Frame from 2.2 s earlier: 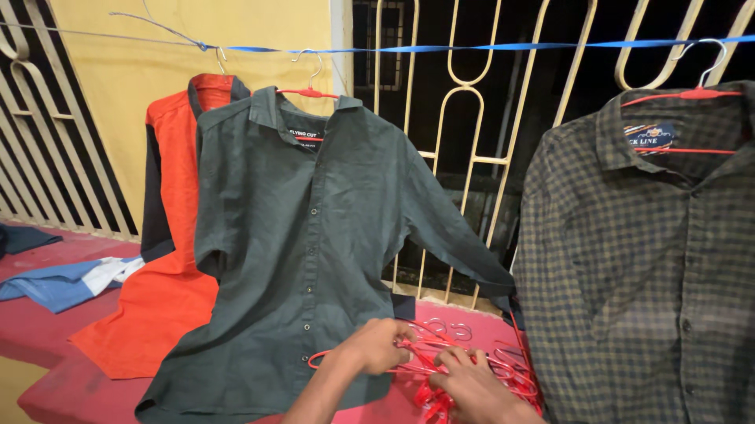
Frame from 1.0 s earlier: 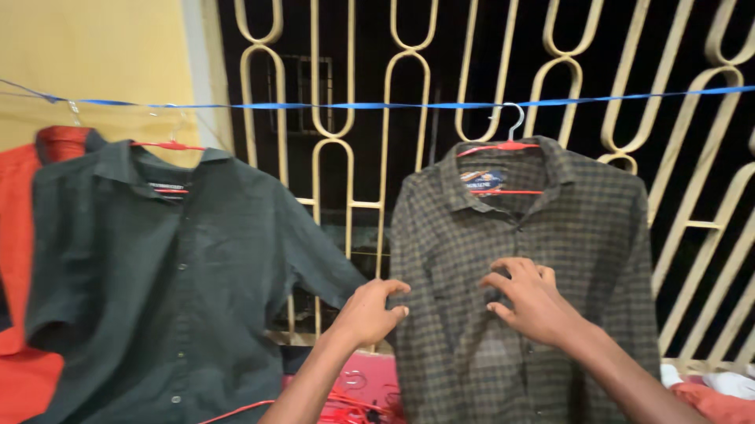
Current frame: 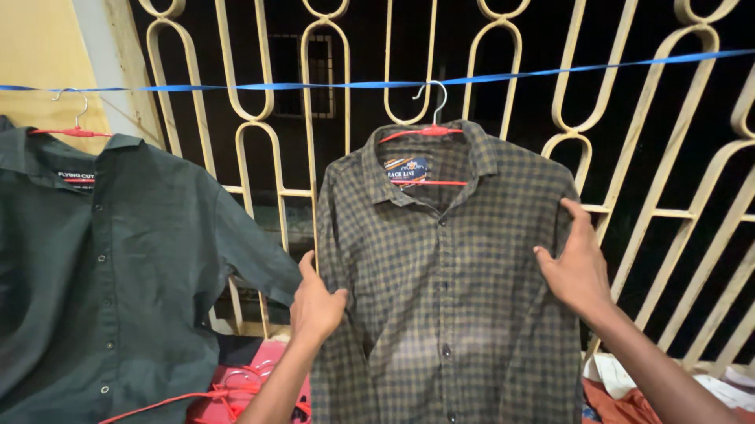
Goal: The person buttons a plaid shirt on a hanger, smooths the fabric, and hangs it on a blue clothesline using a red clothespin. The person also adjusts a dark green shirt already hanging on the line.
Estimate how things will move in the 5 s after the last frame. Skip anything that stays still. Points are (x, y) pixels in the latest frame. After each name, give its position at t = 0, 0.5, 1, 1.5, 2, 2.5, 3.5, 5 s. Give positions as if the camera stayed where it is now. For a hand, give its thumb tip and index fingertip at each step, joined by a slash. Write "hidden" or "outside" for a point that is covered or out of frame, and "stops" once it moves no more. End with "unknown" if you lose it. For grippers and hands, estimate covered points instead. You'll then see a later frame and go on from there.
plaid shirt on a red hanger: (446, 312) (448, 319) (470, 364) (463, 360) (451, 355) (448, 349) (447, 340) (448, 286)
left hand: (340, 290)/(307, 252) (297, 292)/(297, 290) (288, 384)/(267, 326) (237, 385)/(235, 362) (253, 387)/(233, 380) outside/(260, 420) (334, 327)/(341, 314) (322, 241)/(313, 224)
right hand: (538, 249)/(569, 200) (574, 332)/(575, 286) (639, 395)/(647, 337) (705, 395)/(690, 361) (648, 397)/(658, 404) outside (542, 271)/(540, 254) (489, 86)/(502, 67)

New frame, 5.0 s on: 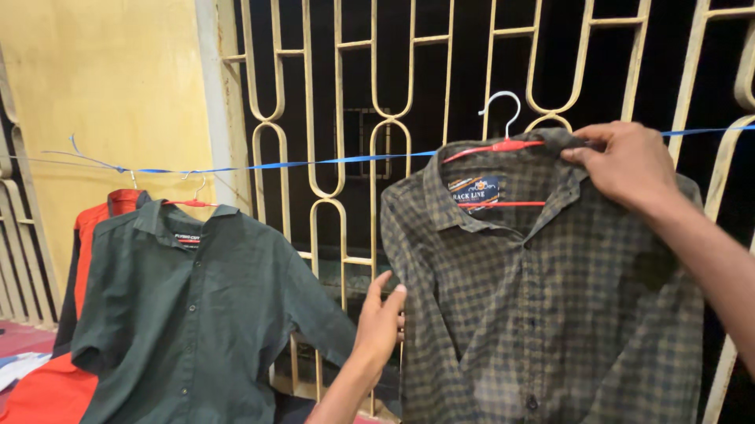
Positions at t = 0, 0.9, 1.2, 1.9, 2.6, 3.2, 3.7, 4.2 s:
plaid shirt on a red hanger: (533, 347) (455, 368) (392, 375) (256, 385) (299, 314) (335, 281) (343, 282) (341, 311)
left hand: (403, 292)/(393, 276) (230, 238)/(257, 245) (179, 259)/(185, 294) (179, 217)/(174, 240) (249, 173)/(245, 192) (283, 161)/(286, 175) (273, 173)/(281, 171) (258, 218)/(264, 213)
right hand: (567, 154)/(579, 138) (478, 136)/(481, 116) (420, 163)/(421, 143) (313, 254)/(319, 231) (342, 228)/(346, 219) (365, 203)/(372, 197) (365, 200)/(371, 195) (375, 233)/(382, 217)

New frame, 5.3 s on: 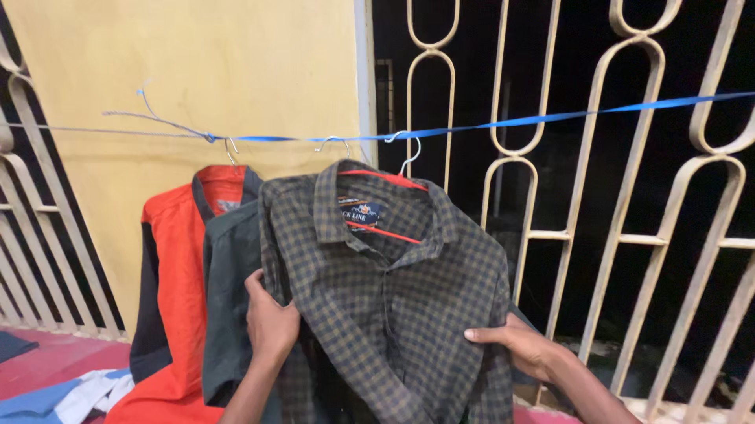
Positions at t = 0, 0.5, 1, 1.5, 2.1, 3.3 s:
plaid shirt on a red hanger: (387, 330) (396, 349) (389, 404) (403, 396) (400, 391) (405, 401)
left hand: (299, 294)/(264, 275) (312, 361)/(313, 355) (261, 412)/(247, 402) (223, 394)/(208, 374) outside outside
right hand: (467, 332)/(482, 310) (491, 363)/(496, 346) (509, 409)/(499, 378) (552, 423)/(538, 405) outside/(540, 417) outside

